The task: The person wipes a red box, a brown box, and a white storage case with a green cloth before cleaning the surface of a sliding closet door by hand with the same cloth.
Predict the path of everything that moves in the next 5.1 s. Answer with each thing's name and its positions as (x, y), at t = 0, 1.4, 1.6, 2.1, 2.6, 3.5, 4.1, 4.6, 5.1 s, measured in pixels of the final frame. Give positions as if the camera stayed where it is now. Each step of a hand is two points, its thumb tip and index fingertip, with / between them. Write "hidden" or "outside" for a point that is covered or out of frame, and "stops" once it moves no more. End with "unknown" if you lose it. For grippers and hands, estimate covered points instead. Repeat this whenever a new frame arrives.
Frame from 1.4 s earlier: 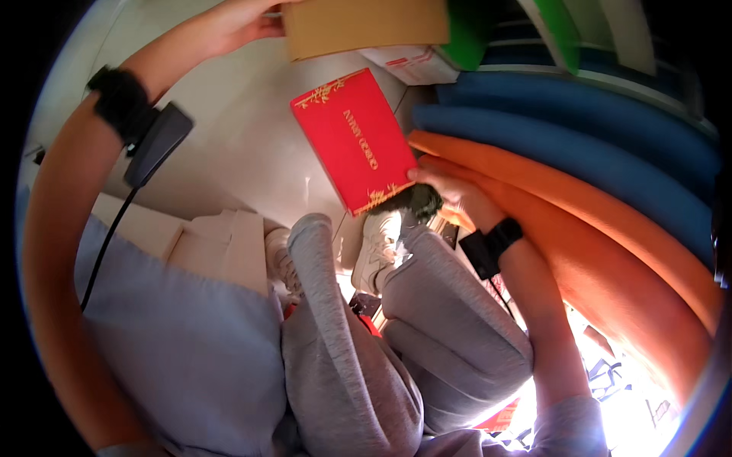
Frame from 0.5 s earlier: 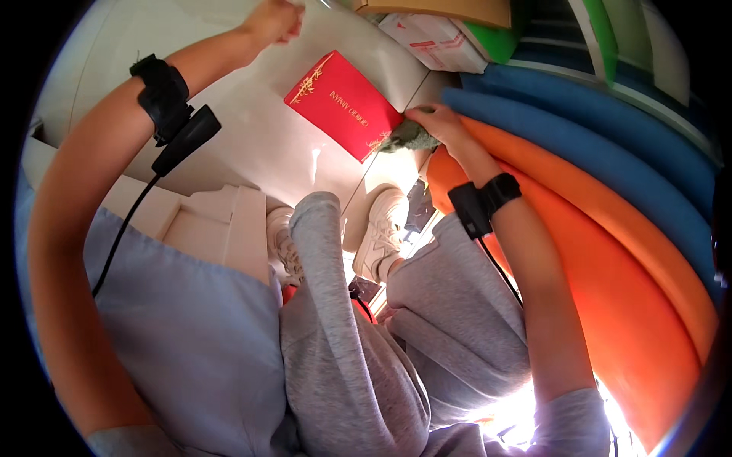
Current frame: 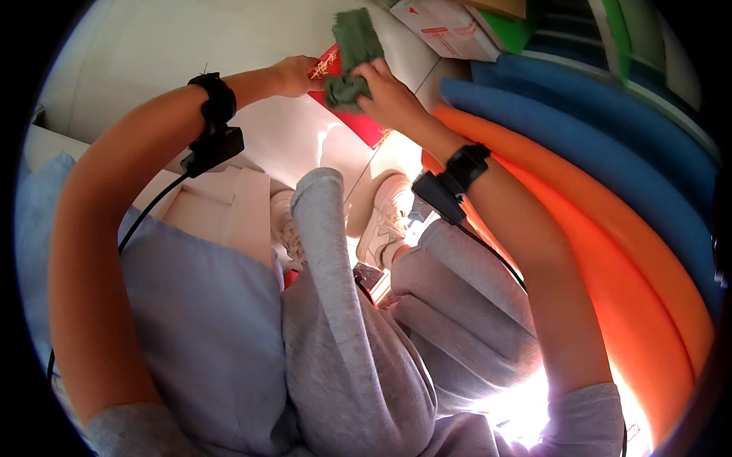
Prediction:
red gift box with gold lettering: (355, 117) (360, 126) (357, 87) (365, 122) (362, 109) (367, 106) (361, 98) (359, 81) (391, 73)
green cloth: (352, 59) (352, 93) (390, 116) (356, 87) (369, 75) (370, 73) (409, 122) (388, 125) (421, 128)
left hand: (321, 89)/(320, 75) (328, 82)/(330, 69) (334, 81)/(333, 67) (334, 80)/(334, 69) (336, 81)/(335, 66) (342, 87)/(337, 73) (338, 85)/(321, 97) (361, 92)/(341, 83) (387, 82)/(359, 64)
right hand: (362, 98)/(359, 76) (345, 109)/(340, 84) (391, 136)/(381, 117) (354, 97)/(349, 76) (369, 62)/(372, 39) (388, 80)/(384, 61) (416, 111)/(409, 92) (379, 97)/(384, 87) (424, 89)/(405, 103)

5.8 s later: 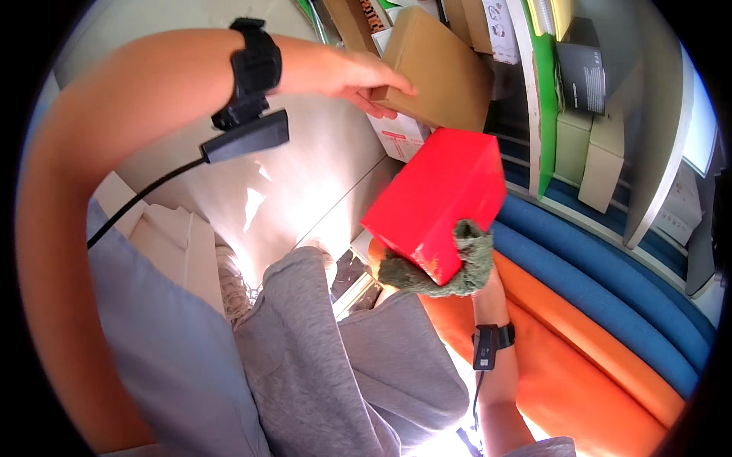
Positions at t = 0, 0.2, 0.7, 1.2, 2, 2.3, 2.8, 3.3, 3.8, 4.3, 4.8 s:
red gift box with gold lettering: (437, 200) (440, 215) (459, 189) (473, 140) (501, 173) stops
flat brown cardboard box: (437, 73) (417, 70) (371, 69) (378, 68) (382, 98) (433, 135) (482, 110) (480, 148) (486, 147) (492, 147) (500, 142)
green cloth: (457, 272) (470, 281) (469, 256) (470, 193) (439, 201) (410, 213) (409, 216) (419, 240) (428, 193) (447, 176) (415, 138)
left hand: (418, 90)/(407, 89) (375, 65)/(376, 75) (303, 47)/(317, 60) (308, 49)/(322, 63) (315, 63)/(324, 82) (379, 115)/(377, 130) (493, 154)/(465, 143) (475, 194)/(445, 196) (483, 120)/(448, 90) (492, 117)/(469, 93) (486, 91)/(471, 84)
right hand: (446, 233)/(441, 221) (463, 250)/(453, 237) (489, 216)/(477, 194) (503, 190)/(487, 179) (470, 186)/(453, 176) (462, 186)/(431, 177) (427, 190)/(408, 186) (453, 206)/(434, 204) (489, 175)/(454, 160) (494, 165)/(458, 163) (456, 142)/(436, 139)

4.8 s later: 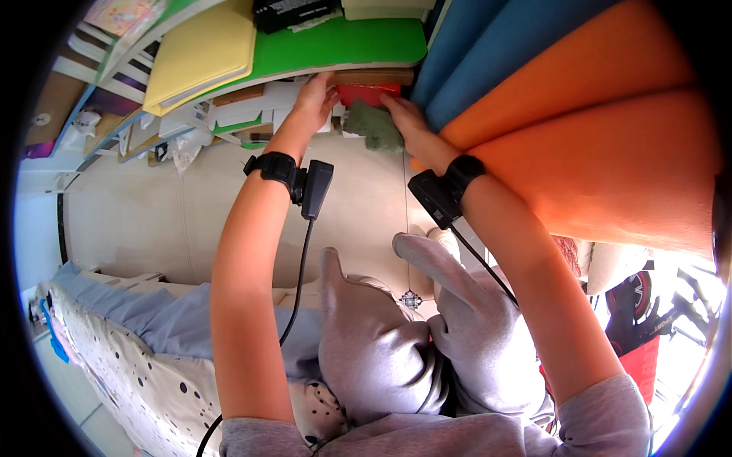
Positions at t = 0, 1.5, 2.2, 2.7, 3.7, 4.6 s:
green cloth: (373, 125) (328, 36) outside outside hidden hidden
left hand: (340, 66)/(341, 68) (244, 109)/(246, 102) (244, 31)/outside (242, 33)/outside unknown
right hand: (390, 95)/(389, 104) (357, 70)/(335, 50) outside outside (73, 208)/(105, 151) unknown

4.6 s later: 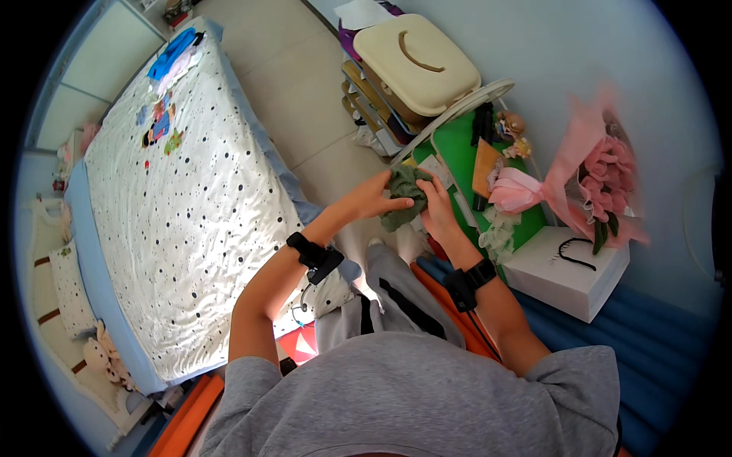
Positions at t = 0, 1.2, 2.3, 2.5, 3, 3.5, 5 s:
green cloth: (404, 197) (489, 83) (410, 57) stops
left hand: (408, 201)/(400, 178) (417, 91)/(416, 89) outside outside/(257, 0) (272, 137)/(280, 129) (281, 126)/(284, 122) (322, 221)/(321, 216)
right hand: (420, 181)/(416, 170) (493, 102)/(498, 81) (258, 167)/(252, 163) (259, 156)/(263, 164) (249, 84)/(254, 85) (257, 84)/(259, 86) (264, 128)/(268, 142)

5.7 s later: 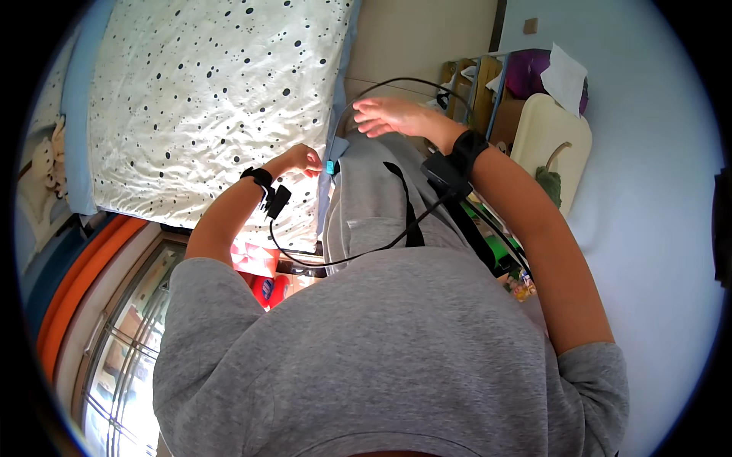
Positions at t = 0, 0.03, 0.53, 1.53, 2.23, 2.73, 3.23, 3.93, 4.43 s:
teal binder clip: (331, 167) (329, 167) (336, 58) outside outside outside (378, 6) (323, 102) (136, 348)
left hand: (321, 168)/(318, 169) (322, 168)/(319, 169) (328, 53)/(330, 55) outside outside outside (383, 11)/(365, 16) unknown
right hand: (359, 101)/(357, 106) (360, 104)/(357, 108) (401, 121)/(398, 124) outside outside outside (401, 4)/outside (335, 106)/(326, 84) (147, 333)/(129, 313)

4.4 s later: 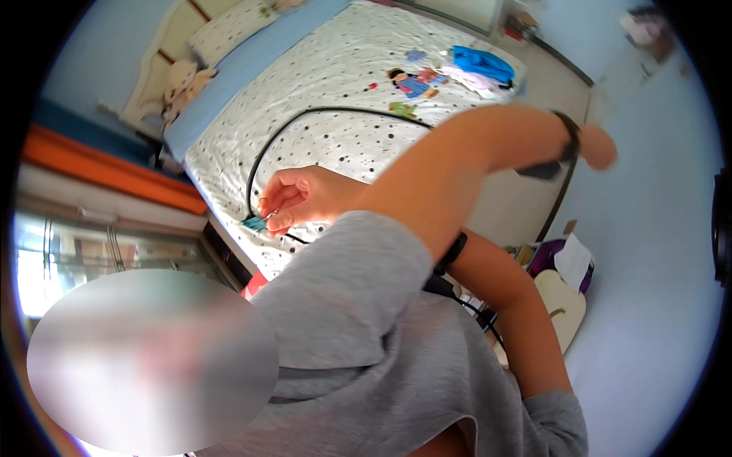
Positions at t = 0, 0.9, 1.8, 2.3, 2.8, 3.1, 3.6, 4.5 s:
teal binder clip: (255, 223) (277, 324) (238, 281) (366, 129) (381, 108) (229, 182) (257, 273) (257, 273)
left hand: (601, 167)/(597, 165) (595, 283)/(590, 273) (616, 275)/(613, 269) (651, 311)/(641, 315) (545, 338)/(545, 327) (557, 306)/(555, 298) (551, 276)/(547, 266) (510, 110)/(505, 105)
right hand: (284, 223)/(272, 208) (281, 305)/(262, 283) (260, 281)/(238, 255) (361, 133)/(358, 130) (393, 105)/(386, 92) (258, 181)/(244, 163) (208, 218)/(232, 182) (479, 199)/(479, 206)

